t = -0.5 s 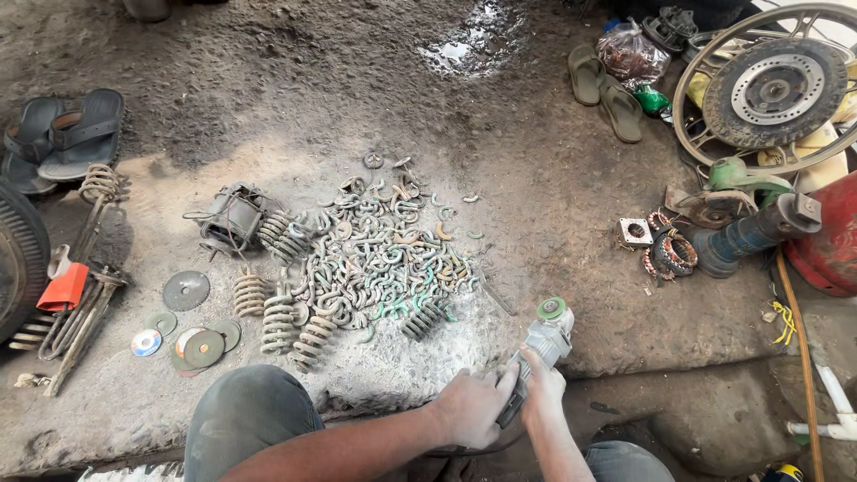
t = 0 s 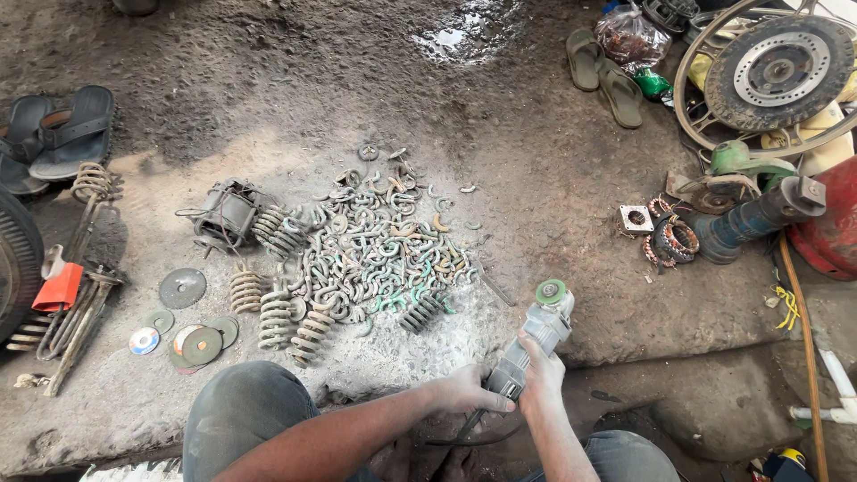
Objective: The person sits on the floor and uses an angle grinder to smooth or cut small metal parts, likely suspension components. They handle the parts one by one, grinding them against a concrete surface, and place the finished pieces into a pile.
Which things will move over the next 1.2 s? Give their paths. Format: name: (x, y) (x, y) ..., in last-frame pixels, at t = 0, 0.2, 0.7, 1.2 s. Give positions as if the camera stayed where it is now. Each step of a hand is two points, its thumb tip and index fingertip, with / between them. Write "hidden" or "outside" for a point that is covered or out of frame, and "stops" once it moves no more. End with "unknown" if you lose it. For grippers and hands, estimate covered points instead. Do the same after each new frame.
grey angle grinder with green disc: (537, 335) (535, 334) (532, 348) (549, 301)
left hand: (509, 407)/(502, 394) (511, 409)/(507, 393) (509, 423)/(481, 387) (475, 428)/(472, 399)
right hand: (524, 334)/(524, 334) (524, 336)/(522, 333) (507, 349)/(512, 350) (525, 315)/(541, 309)

